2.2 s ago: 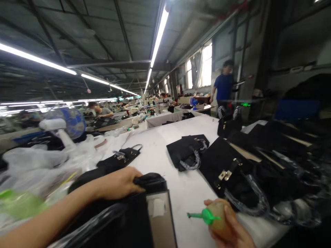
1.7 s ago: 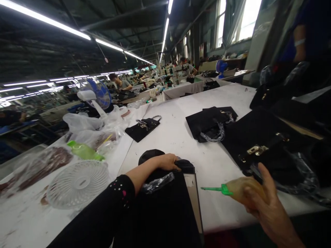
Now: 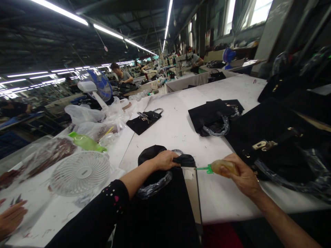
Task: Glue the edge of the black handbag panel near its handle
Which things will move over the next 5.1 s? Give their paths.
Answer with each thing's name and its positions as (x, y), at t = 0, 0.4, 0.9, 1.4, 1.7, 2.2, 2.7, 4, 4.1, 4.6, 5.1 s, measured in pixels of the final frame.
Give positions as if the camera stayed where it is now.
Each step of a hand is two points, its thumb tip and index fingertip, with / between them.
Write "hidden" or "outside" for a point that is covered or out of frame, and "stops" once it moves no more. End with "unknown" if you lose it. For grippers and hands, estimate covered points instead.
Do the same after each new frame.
amber glue squeeze bottle with green nozzle: (223, 168) (225, 171) (226, 168) (224, 172) (224, 174) (226, 182) (228, 192) (230, 195) (232, 203) (232, 199) (232, 211)
right hand: (223, 168)/(222, 165) (222, 169)/(221, 166) (226, 166)/(226, 162) (225, 173)/(224, 170) (224, 176)/(223, 172) (227, 183)/(225, 177) (228, 191)/(225, 184) (233, 201)/(230, 193) (232, 205)/(229, 196) (233, 205)/(231, 197) (236, 216)/(232, 207)

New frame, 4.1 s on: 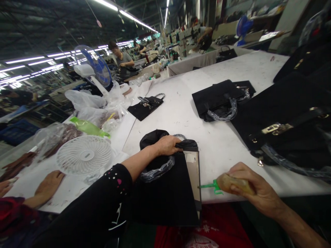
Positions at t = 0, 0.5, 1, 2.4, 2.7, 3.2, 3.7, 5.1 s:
black handbag with plastic-wrapped handles and beige gusset: (165, 179) (165, 179) (164, 179) (167, 156) (167, 157) (166, 159) (164, 160) (161, 166)
amber glue squeeze bottle with green nozzle: (232, 185) (232, 180) (231, 192) (231, 163) (229, 163) (228, 161) (227, 161) (229, 167)
left hand: (182, 150)/(180, 148) (182, 150)/(180, 148) (182, 150)/(180, 148) (178, 135)/(181, 131) (178, 137)/(184, 131) (177, 144)/(185, 134) (176, 145)/(186, 135) (173, 155)/(184, 145)
right hand: (232, 186)/(230, 178) (233, 186)/(231, 179) (234, 196)/(231, 188) (228, 165)/(229, 158) (227, 161)/(227, 159) (225, 157)/(227, 158) (224, 159)/(227, 162) (228, 169)/(228, 167)

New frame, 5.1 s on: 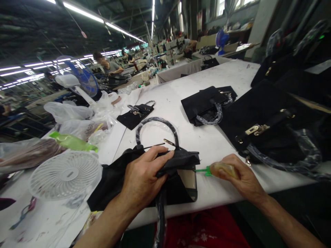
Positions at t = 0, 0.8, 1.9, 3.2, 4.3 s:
black handbag with plastic-wrapped handles and beige gusset: (153, 179) (151, 183) (151, 194) (154, 200) (154, 204)
amber glue squeeze bottle with green nozzle: (221, 171) (223, 183) (227, 190) (229, 198) (232, 207)
left hand: (165, 165)/(175, 154) (164, 172)/(175, 160) (158, 194)/(173, 175) (160, 204)/(177, 183) (162, 217)/(177, 193)
right hand: (220, 173)/(221, 170) (222, 182)/(222, 181) (226, 188)/(224, 185) (230, 194)/(230, 194) (234, 204)/(232, 199)

